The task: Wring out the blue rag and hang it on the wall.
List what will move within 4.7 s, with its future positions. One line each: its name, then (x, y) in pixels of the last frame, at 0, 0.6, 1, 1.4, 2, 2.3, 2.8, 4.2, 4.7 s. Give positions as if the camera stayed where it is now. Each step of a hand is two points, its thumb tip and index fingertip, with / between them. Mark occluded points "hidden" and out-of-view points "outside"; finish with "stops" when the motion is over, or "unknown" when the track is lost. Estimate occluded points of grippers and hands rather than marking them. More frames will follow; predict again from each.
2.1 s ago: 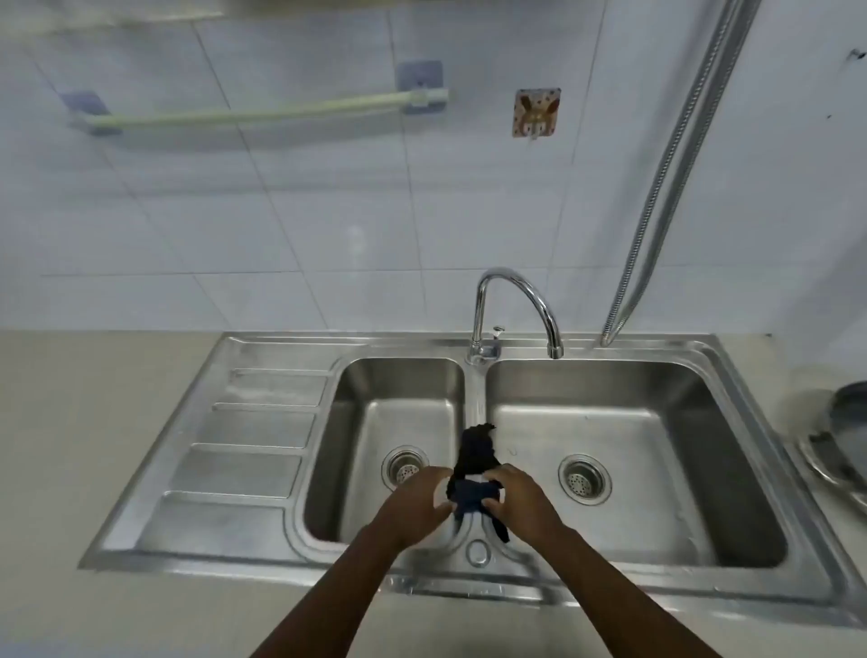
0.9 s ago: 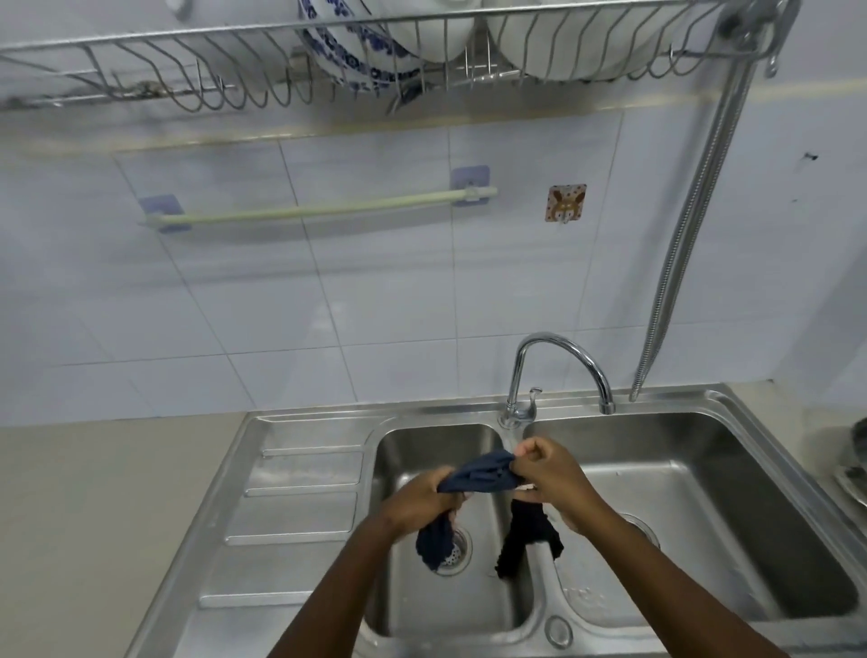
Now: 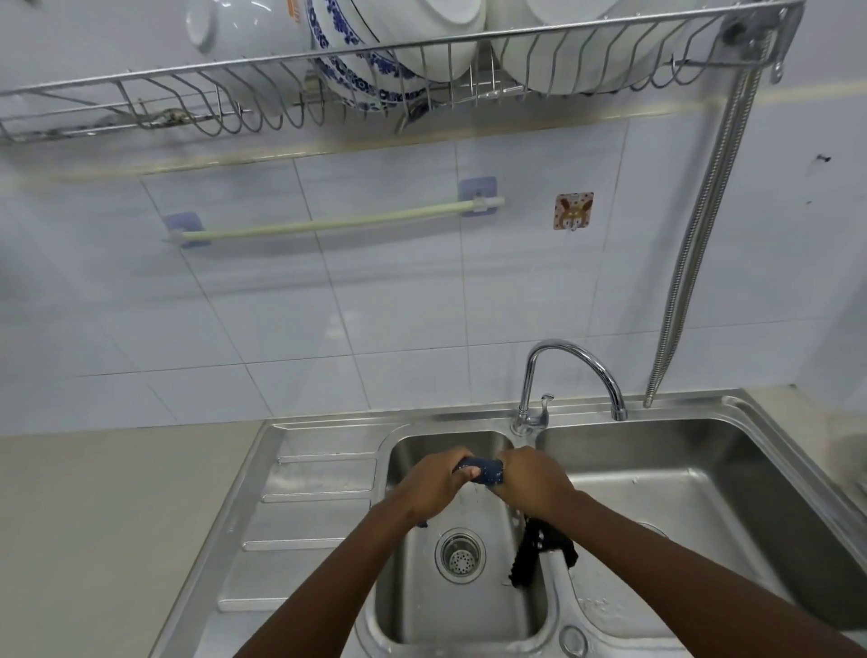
blue rag: (481, 469) (474, 461) (472, 463) (472, 453) (461, 430) (471, 439) (473, 450) (499, 455) (493, 438)
left hand: (476, 467)/(474, 471) (463, 451)/(466, 468) (468, 465)/(462, 477) (449, 462)/(458, 454) (457, 424)/(471, 440) (465, 438)/(473, 446) (466, 458)/(473, 446) (485, 466)/(472, 453) (440, 414)/(445, 424)
right hand: (484, 475)/(500, 473) (503, 474)/(490, 452) (483, 466)/(493, 455) (480, 466)/(494, 474) (492, 430)/(481, 415) (480, 445)/(487, 438) (479, 467)/(485, 474) (521, 409)/(520, 420) (540, 401)/(534, 414)

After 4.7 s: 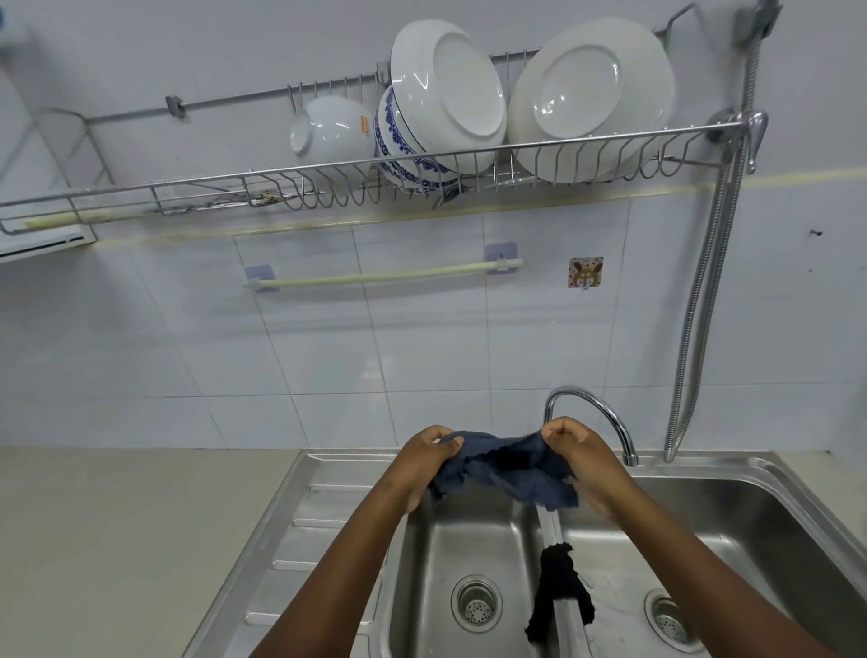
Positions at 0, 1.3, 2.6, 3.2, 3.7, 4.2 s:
blue rag: (504, 465) (484, 461) (389, 325) (373, 307) (359, 307) (332, 307)
left hand: (458, 440)/(462, 450) (398, 396)/(417, 397) (299, 288)/(310, 289) (313, 278)/(316, 266) (300, 287)/(294, 286) (262, 300)/(263, 280)
right hand: (547, 435)/(541, 446) (556, 399)/(544, 408) (442, 282)/(441, 266) (418, 261)/(422, 272) (406, 275)/(404, 283) (387, 282)/(382, 275)

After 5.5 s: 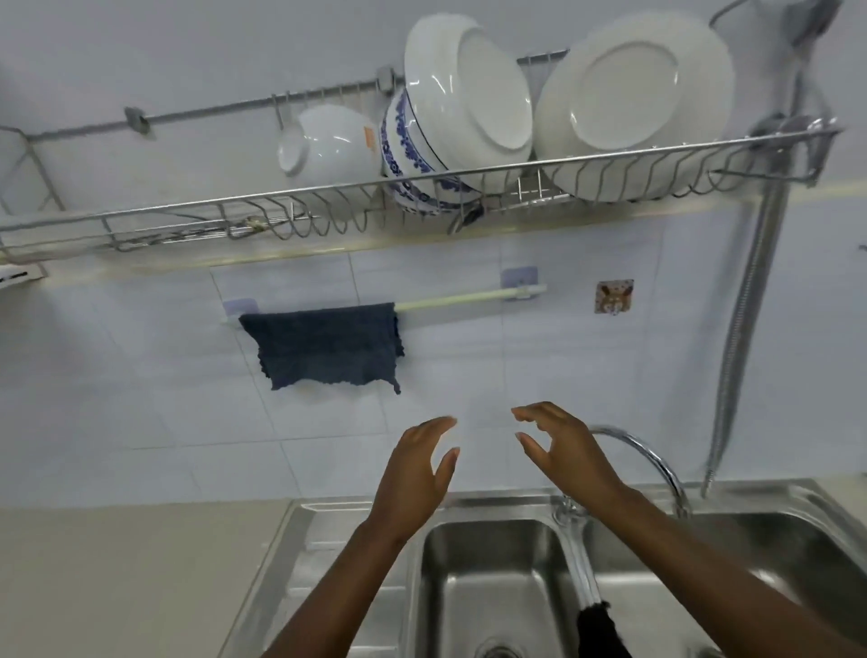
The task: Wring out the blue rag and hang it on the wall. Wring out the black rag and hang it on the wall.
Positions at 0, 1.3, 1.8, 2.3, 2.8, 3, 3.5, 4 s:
black rag: (599, 632) outside (622, 619) (602, 612) (564, 607) (556, 615) (540, 572) (525, 544)
left hand: (459, 448)/(454, 418) outside outside/(564, 580) (581, 630)/(582, 610) (565, 619)/(566, 613) (554, 583)/(564, 625) (514, 568)/(504, 569) (500, 547)/(498, 562)
right hand: (518, 437)/(513, 414) outside/(594, 633) (624, 609)/(612, 588) (624, 588)/(620, 580) (574, 602)/(556, 565) (571, 597)/(552, 572) (551, 576)/(553, 567) (546, 555)/(534, 518)

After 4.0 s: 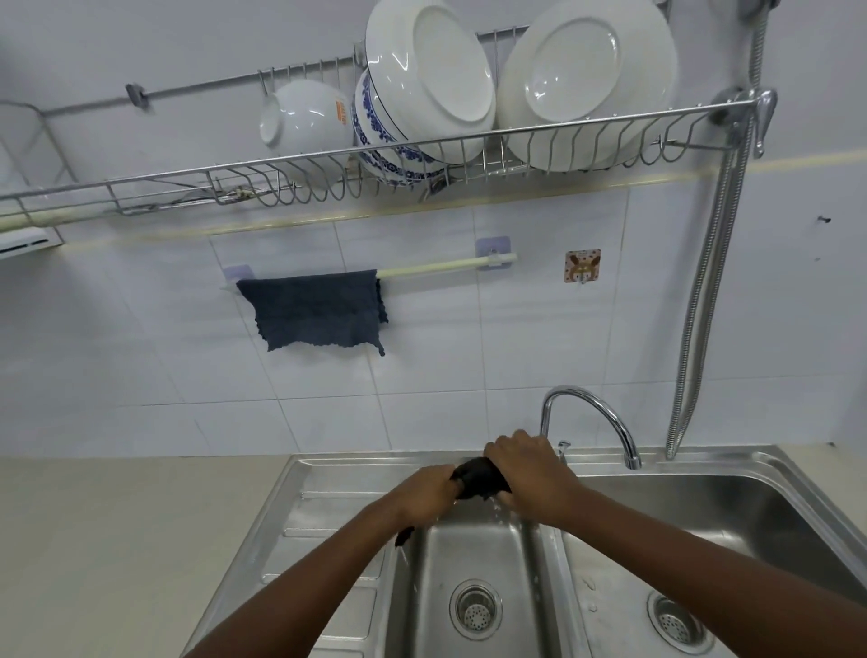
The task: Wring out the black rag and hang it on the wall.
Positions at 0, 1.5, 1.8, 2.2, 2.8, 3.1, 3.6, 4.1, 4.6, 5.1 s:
black rag: (477, 478) (473, 456) (483, 460) (485, 454) (486, 456) (489, 457) (493, 475) (495, 486) (499, 504) (534, 514)
left hand: (461, 485)/(460, 498) (485, 450)/(486, 478) (479, 470)/(470, 470) (452, 455)/(456, 444) (490, 462)/(477, 486) (489, 457)/(481, 478) (468, 471)/(472, 459) (473, 482)/(476, 470) (472, 504)/(485, 524) (523, 533)/(516, 503)
right hand: (502, 494)/(493, 463) (516, 456)/(496, 444) (492, 466)/(503, 451) (492, 473)/(507, 476) (525, 465)/(505, 444) (502, 473)/(510, 453) (489, 492)/(495, 501) (478, 518)/(482, 503) (535, 477)/(528, 499) (534, 450)/(530, 467)

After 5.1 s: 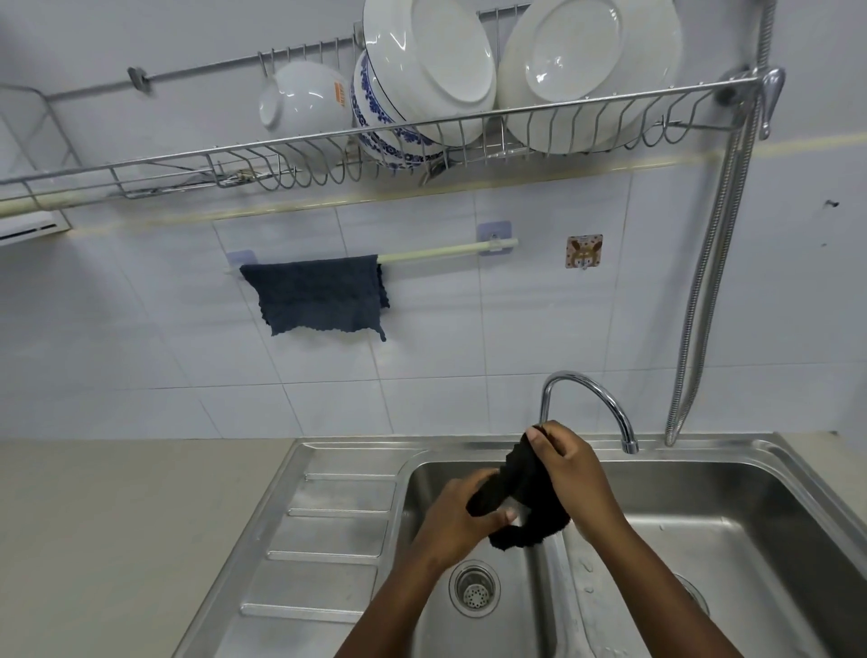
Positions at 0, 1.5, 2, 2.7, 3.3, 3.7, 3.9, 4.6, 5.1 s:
black rag: (526, 491) (489, 460) (474, 473) (434, 374) (413, 263) (413, 289) (407, 285) (414, 288) (416, 285)
left hand: (517, 511)/(511, 483) (414, 438)/(411, 438) (397, 432)/(398, 442) (347, 323)/(335, 337) (330, 225)/(334, 219) (346, 243)/(344, 246) (341, 239)/(329, 242) (346, 251)/(347, 256) (348, 269)/(345, 253)
right hand: (529, 431)/(525, 448) (555, 401)/(548, 406) (552, 415)/(554, 424) (514, 284)/(518, 296) (477, 210)/(466, 202) (452, 246)/(466, 255) (473, 252)/(484, 250) (480, 263)/(479, 258) (471, 267)/(475, 253)

